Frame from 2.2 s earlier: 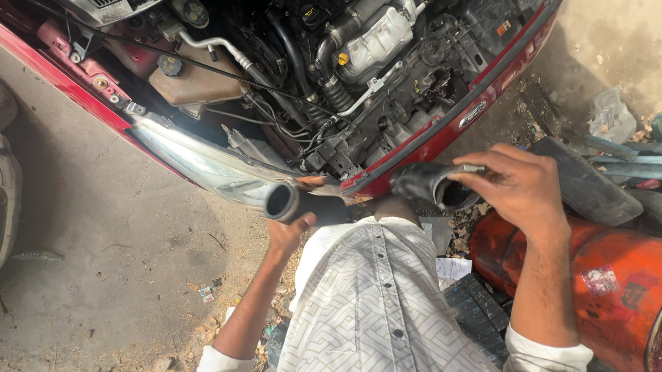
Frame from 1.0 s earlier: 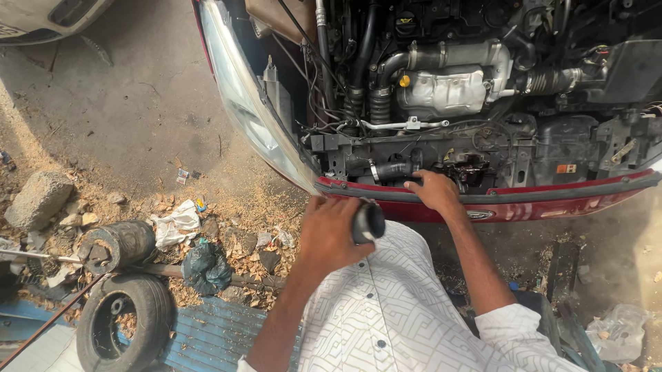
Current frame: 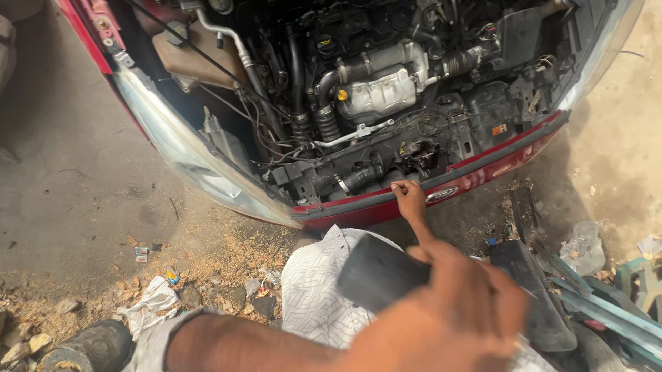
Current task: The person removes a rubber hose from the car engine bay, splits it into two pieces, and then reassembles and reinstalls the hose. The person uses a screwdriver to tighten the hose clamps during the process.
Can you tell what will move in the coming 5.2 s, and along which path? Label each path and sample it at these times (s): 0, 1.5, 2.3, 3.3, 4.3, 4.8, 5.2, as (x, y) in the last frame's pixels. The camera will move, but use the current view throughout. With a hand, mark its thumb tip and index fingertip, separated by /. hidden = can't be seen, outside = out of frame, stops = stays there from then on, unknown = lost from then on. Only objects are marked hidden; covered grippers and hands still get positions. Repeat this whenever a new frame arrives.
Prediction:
smooth black rubber hose: (398, 279) (249, 196) (237, 197) (256, 182) (274, 188) (295, 202) (310, 196)
metal hose clamp: hidden (240, 182) (219, 185) (217, 156) (257, 152) (288, 160) (311, 156)
metal hose clamp: hidden hidden (286, 18) (290, 197) (294, 210) (306, 229) (312, 202)
left hand: (403, 297)/(435, 273) (253, 177)/(252, 183) (226, 183)/(235, 186) (216, 166)/(244, 153) (233, 167)/(279, 157) (266, 168)/(311, 176) (292, 160)/(323, 158)
right hand: (393, 182)/(393, 181) (270, 10)/(299, 3) (271, 24)/outside (287, 222)/(292, 177) (284, 214)/(289, 179) (303, 166)/(299, 151) (320, 161)/(321, 149)

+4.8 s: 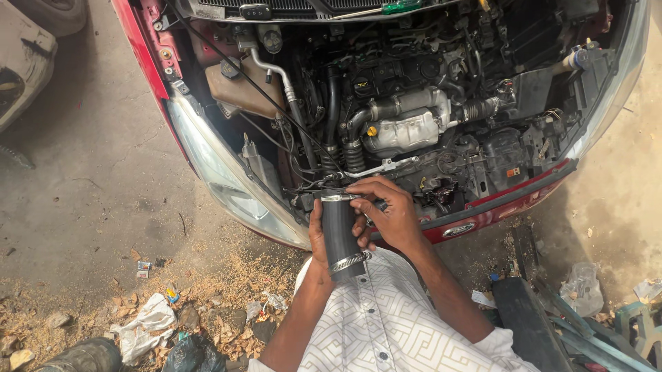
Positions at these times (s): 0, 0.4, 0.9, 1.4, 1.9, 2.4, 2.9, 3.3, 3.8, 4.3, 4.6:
smooth black rubber hose: (341, 236) (354, 231) (353, 240) (352, 220) (372, 213) (375, 232) (374, 235) (385, 220) (384, 189) (358, 180) (351, 179)
yellow T-handle socket wrench: (483, 4) (483, 4) (483, 4) (483, 4) (483, 4) (483, 4) (483, 4) (483, 4) (483, 4) outside outside
metal hose clamp: (337, 196) (356, 193) (360, 206) (355, 188) (379, 184) (385, 207) (386, 211) (395, 209) (391, 181) (362, 166) (353, 160)
metal hose clamp: (349, 262) (353, 236) (352, 249) (353, 232) (373, 230) (375, 251) (374, 252) (386, 237) (388, 204) (361, 191) (355, 190)
left hand: (313, 201)/(356, 212) (338, 195)/(364, 195) (344, 200)/(367, 217) (343, 183)/(362, 195) (359, 173)/(375, 169) (366, 190)/(384, 177) (370, 199)/(381, 179) (386, 192)/(391, 176) (393, 170)/(381, 157) (361, 154)/(358, 155) (344, 151)/(351, 154)
right hand: (354, 203)/(350, 189) (368, 199)/(368, 188) (361, 208)/(363, 202) (361, 194)/(361, 183) (384, 188)/(390, 174) (391, 213)/(400, 207) (390, 217)/(398, 202) (395, 218)/(402, 207) (398, 187)/(405, 166) outside outside

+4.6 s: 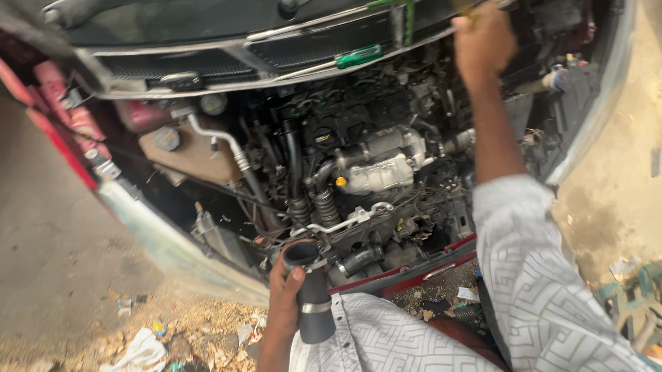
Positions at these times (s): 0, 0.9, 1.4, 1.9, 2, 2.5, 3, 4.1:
smooth black rubber hose: (311, 292) (280, 368) outside outside outside (299, 371) (236, 346) (315, 349)
yellow T-handle socket wrench: (468, 12) (465, 307) (449, 315) (487, 311) (493, 289) (468, 275) (399, 277) (464, 229)
metal hose clamp: (312, 266) (282, 343) (271, 366) outside outside (302, 359) (239, 326) (321, 336)
metal hose clamp: (316, 307) outside outside outside outside outside (244, 360) (323, 365)
left hand: (299, 269)/(312, 246) (263, 347)/(293, 294) (261, 371)/(267, 310) outside/(297, 319) outside/(301, 321) (298, 361)/(292, 307) (226, 329)/(223, 284) (313, 336)/(307, 290)
right hand: (460, 20)/(481, 13) (510, 311)/(508, 313) (512, 313)/(494, 316) (626, 363)/(595, 312) (610, 318)/(594, 272) (573, 261)/(554, 303) (431, 283)/(423, 263) (524, 217)/(494, 216)

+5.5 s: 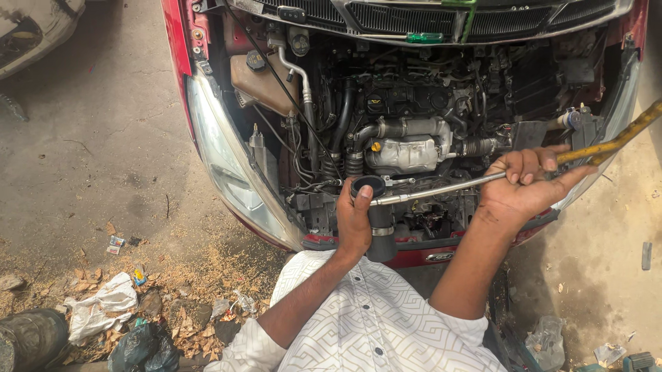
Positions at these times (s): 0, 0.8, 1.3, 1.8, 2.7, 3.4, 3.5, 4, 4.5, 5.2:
smooth black rubber hose: (379, 219) (380, 222) (376, 215) (382, 221) (383, 221) (381, 224) (381, 224) (375, 221) (319, 237) (322, 233)
yellow T-handle socket wrench: (517, 173) (525, 173) (521, 182) (528, 185) (519, 179) (524, 178) (519, 185) (510, 182) (459, 219) (417, 213)
metal hose clamp: (374, 203) (378, 209) (372, 203) (380, 209) (379, 209) (382, 217) (380, 218) (375, 218) (311, 217) (321, 220)
metal hose clamp: (382, 230) (383, 234) (380, 225) (387, 232) (386, 231) (385, 235) (385, 235) (380, 232) (319, 236) (323, 228)
left hand: (364, 186)/(372, 185) (371, 191)/(371, 186) (366, 187)/(361, 175) (375, 190)/(373, 185) (373, 192)/(372, 192) (378, 197)/(371, 193) (377, 198)/(370, 194) (374, 198)/(363, 194) (295, 202)/(320, 212) (305, 208)/(334, 215)
right hand: (593, 171)/(565, 151) (602, 165)/(567, 162) (594, 180)/(565, 173) (587, 177)/(568, 176) (588, 174)/(556, 167) (576, 166)/(561, 162) (572, 165)/(563, 164) (568, 177)/(545, 169) (496, 210)/(485, 201) (427, 199)/(420, 202)

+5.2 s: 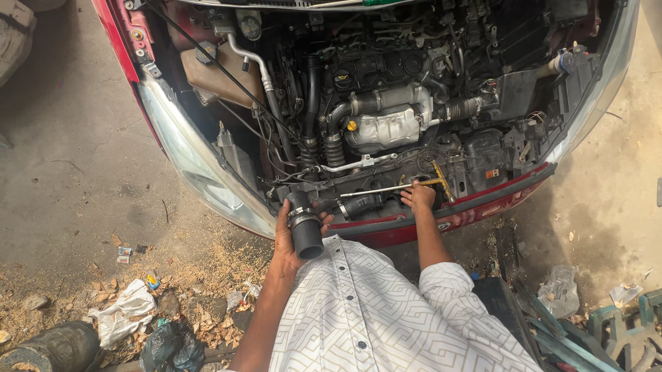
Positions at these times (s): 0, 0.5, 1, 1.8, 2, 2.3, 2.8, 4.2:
smooth black rubber hose: (304, 225) (305, 221) (322, 187) (318, 151) (321, 115) (328, 72) (327, 58) (331, 59)
metal hose clamp: (301, 212) (303, 212) (323, 185) (321, 153) (329, 121) (327, 68) hidden hidden
metal hose clamp: (304, 220) (306, 220) (325, 192) (326, 167) (328, 126) (331, 75) (322, 51) (333, 57)
left hand: (282, 202)/(314, 205) (299, 199)/(314, 200) (319, 172)/(328, 173) (324, 141)/(314, 149) (322, 107)/(313, 115) (310, 54)/(329, 80) (319, 80)/(313, 87) (346, 99)/(324, 92)
right hand: (413, 172)/(408, 176) (359, 194)/(357, 186) (320, 233)/(329, 172) (320, 187)/(330, 134) (321, 145)/(336, 105) (316, 80)/(337, 70) (321, 59)/(340, 70) (327, 69)/(352, 64)

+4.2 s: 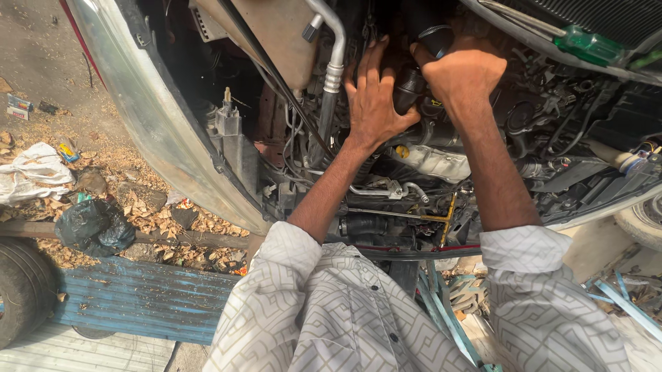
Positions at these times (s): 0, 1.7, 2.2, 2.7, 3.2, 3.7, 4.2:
smooth black rubber hose: (429, 31) hidden hidden (416, 47) (423, 30) (421, 29) (416, 36)
metal hose clamp: (434, 31) hidden hidden hidden (425, 22) (423, 15) hidden
left hand: (415, 109)/(392, 78) (422, 79)/(380, 62) (424, 75)/(387, 56) (432, 77)/(388, 72) (414, 99)/(390, 62) (431, 77)/(387, 55) (421, 69)/(382, 41)

